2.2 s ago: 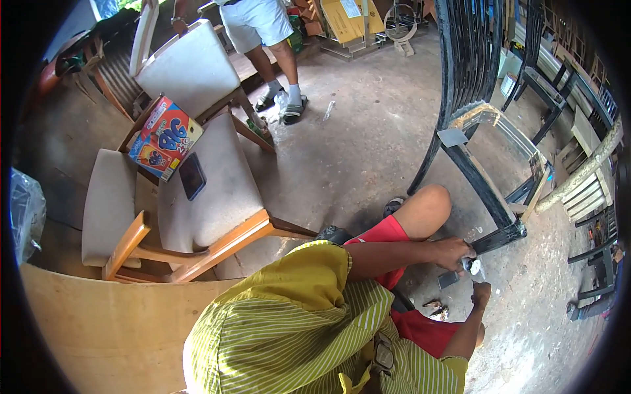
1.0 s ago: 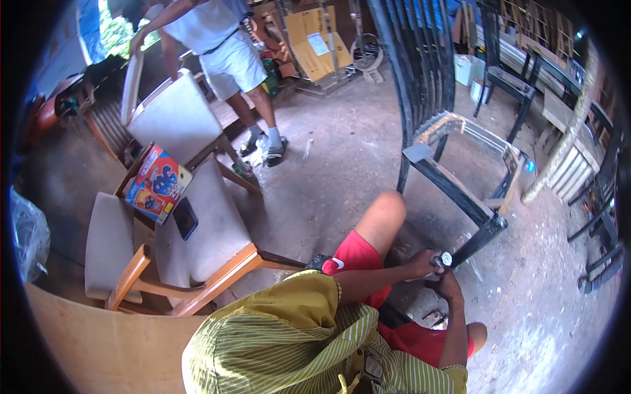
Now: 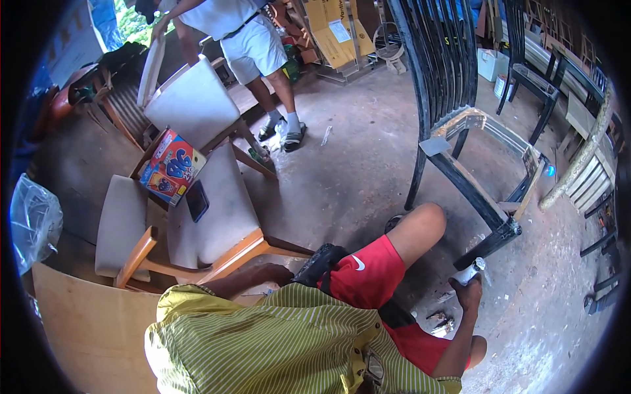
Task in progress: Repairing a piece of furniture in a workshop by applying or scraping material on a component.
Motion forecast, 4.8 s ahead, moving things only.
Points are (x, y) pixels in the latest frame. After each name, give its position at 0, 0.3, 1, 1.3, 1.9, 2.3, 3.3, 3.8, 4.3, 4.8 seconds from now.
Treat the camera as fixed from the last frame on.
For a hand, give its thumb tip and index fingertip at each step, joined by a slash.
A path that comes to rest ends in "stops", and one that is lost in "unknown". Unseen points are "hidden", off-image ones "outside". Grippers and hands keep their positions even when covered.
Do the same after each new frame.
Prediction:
white glue bottle: (465, 276) (468, 276) (468, 283) (469, 282) (488, 286) (491, 284) (504, 307) (486, 288) (479, 290) (476, 290)
left hand: (288, 285)/(289, 280) (294, 283)/(296, 278) (294, 277)/(293, 272) (294, 283)/(297, 279) (338, 238)/(345, 227) (367, 218)/(374, 195) (419, 250)/(434, 240) (452, 292)/(469, 280) (461, 302)/(481, 279) (481, 298)/(482, 283)
right hand: (451, 282)/(465, 276) (454, 281)/(467, 277) (454, 288)/(470, 283) (458, 289)/(472, 283) (477, 285)/(487, 287) (479, 282)/(493, 291) (500, 299)/(506, 315) (475, 283)/(486, 292) (466, 290)/(475, 297) (462, 294)/(476, 294)

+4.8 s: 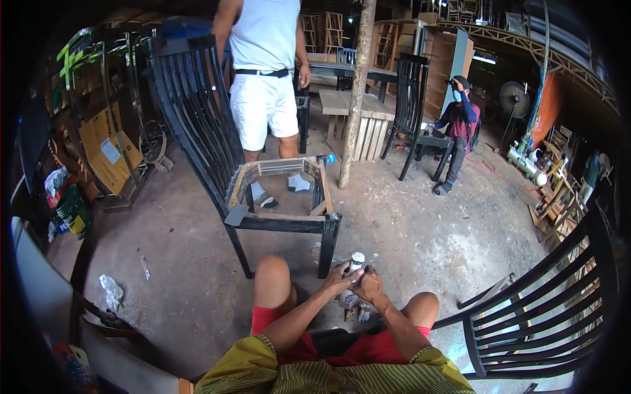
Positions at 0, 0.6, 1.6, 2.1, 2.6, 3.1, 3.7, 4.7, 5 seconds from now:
white glue bottle: (352, 273) (347, 271) (361, 234) (354, 236) (357, 232) (364, 234) (363, 243) (362, 238) (357, 240)
thin metal drill bit: hidden (375, 272) (376, 230) (378, 234) hidden hidden hidden (389, 236) (384, 241)
left hand: (360, 272)/(350, 266) (361, 263)/(351, 255) (367, 244)/(365, 224) (365, 244)/(363, 225) (365, 245)/(369, 226) (378, 244)/(377, 226) (379, 256)/(382, 237) (374, 249)/(374, 229) (368, 251)/(372, 231)
right hand: (347, 285)/(355, 275) (374, 275)/(371, 267) (389, 241)/(383, 229) (388, 246)/(384, 232) (387, 245)/(388, 236) (396, 242)/(395, 232) (396, 259)/(397, 249) (402, 247)/(399, 234) (396, 252)/(394, 238)

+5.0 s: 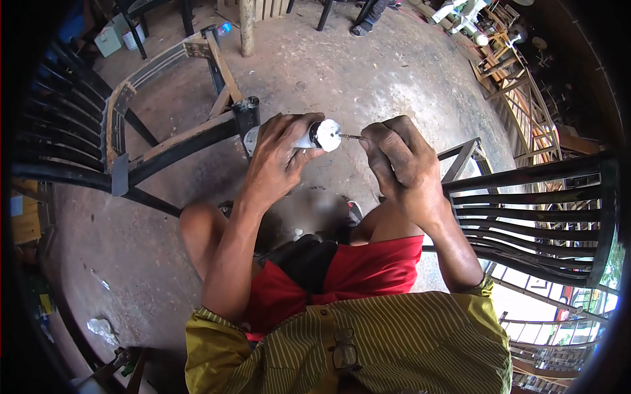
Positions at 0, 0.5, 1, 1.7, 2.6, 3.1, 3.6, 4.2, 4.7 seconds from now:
right hand: (374, 153)/(370, 133) (371, 152)/(368, 132) (374, 150)/(373, 136) (365, 149)/(362, 135) (339, 153)/(341, 139) (359, 154)/(362, 144) (371, 144)/(375, 138) (368, 150)/(373, 144) (370, 153)/(377, 146)

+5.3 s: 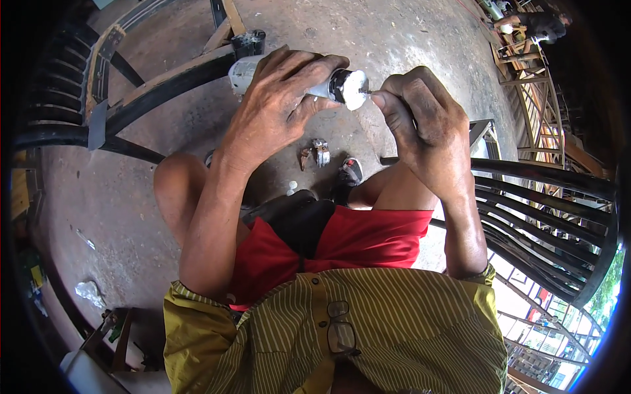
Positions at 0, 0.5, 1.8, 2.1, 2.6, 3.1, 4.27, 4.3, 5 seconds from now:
white glue bottle: (308, 84) (268, 115) (301, 142) (341, 133) (295, 111) (304, 125) (311, 138) stops
thin metal drill bit: (367, 92) (371, 103) (335, 99) (338, 96) (343, 92) (331, 99) (334, 122) stops
left hand: (332, 104)/(339, 66) (286, 91)/(280, 69) (323, 106)/(314, 99) (351, 136)/(334, 115) (316, 123)/(297, 88) (315, 145)/(309, 102) (321, 163)/(316, 114) (322, 163)/(316, 115) (322, 160)/(311, 117)
right hand: (377, 104)/(386, 94) (400, 107)/(407, 97) (339, 112)/(344, 98) (363, 82)/(364, 79) (357, 105)/(352, 93) (345, 103)/(335, 96) (356, 131)/(333, 112) (356, 132)/(333, 113) (358, 139)/(333, 121)

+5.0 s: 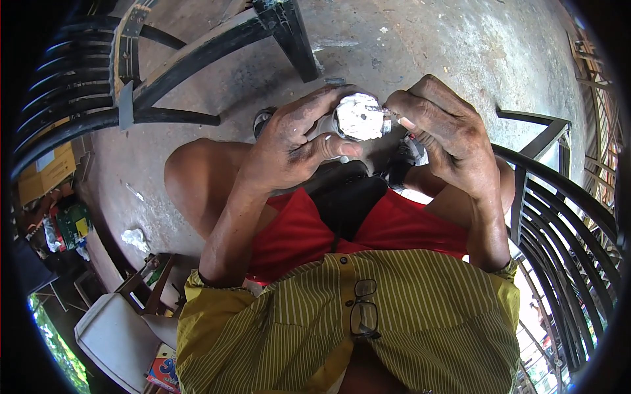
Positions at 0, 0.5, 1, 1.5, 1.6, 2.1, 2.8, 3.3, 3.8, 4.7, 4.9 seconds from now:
white glue bottle: (350, 120) (345, 118) (342, 111) (341, 111) (343, 109) (337, 113) (331, 133) (306, 108) (305, 117) (336, 123) (339, 128)
thin metal drill bit: (383, 108) (374, 116) (373, 109) (372, 99) (373, 97) (372, 109) (366, 137) (309, 216) (412, 136) (377, 129) (379, 134)
left hand: (363, 155)/(357, 95) (357, 148)/(347, 90) (358, 140)/(351, 81) (362, 140)/(350, 81) (360, 134)/(348, 79) (359, 131)/(343, 86) (351, 148)/(337, 105) (344, 121)/(316, 76) (341, 127)/(307, 84) (355, 132)/(335, 93) (356, 138)/(340, 99)
right hand: (416, 128)/(382, 106) (405, 137)/(380, 114) (408, 125)/(386, 102) (401, 130)/(382, 96) (401, 131)/(383, 97) (392, 147)/(376, 108) (387, 170)/(371, 137) (357, 211)/(336, 199) (424, 153)/(409, 138) (389, 150)/(383, 127) (389, 155)/(386, 134)

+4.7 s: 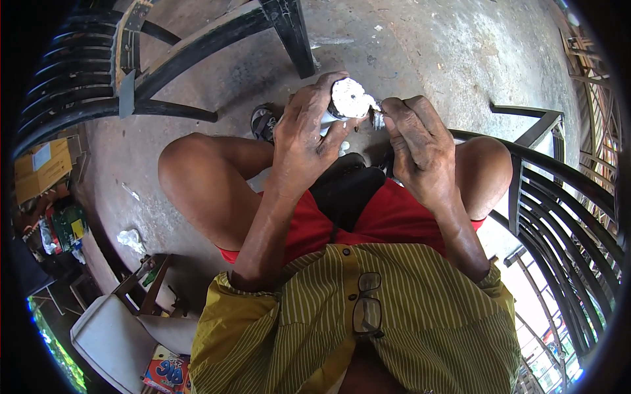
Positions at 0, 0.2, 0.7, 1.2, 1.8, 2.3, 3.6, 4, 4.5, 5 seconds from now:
white glue bottle: (337, 106) (340, 112) (327, 110) (331, 93) (344, 100) (308, 98) (325, 125) stops
thin metal drill bit: (378, 110) (379, 116) (380, 67) (367, 82) (356, 94) (356, 94) (382, 71) (368, 73) (328, 82) (332, 68)
left hand: (356, 115)/(336, 77) (357, 122)/(341, 82) (341, 78)/(321, 71) (348, 100)/(332, 80) (351, 107)/(346, 85) (325, 101)/(310, 89) (338, 136)/(328, 113) (303, 121)/(298, 111) (338, 80)/(336, 70) (330, 83)/(332, 57)
right hand: (389, 132)/(383, 107) (389, 137)/(386, 115) (394, 90)/(383, 70) (371, 125)/(373, 125) (350, 112)/(339, 129) (364, 114)/(367, 115) (384, 71)/(385, 68) (365, 85)/(360, 78) (355, 83)/(351, 73) (341, 74)/(339, 69)

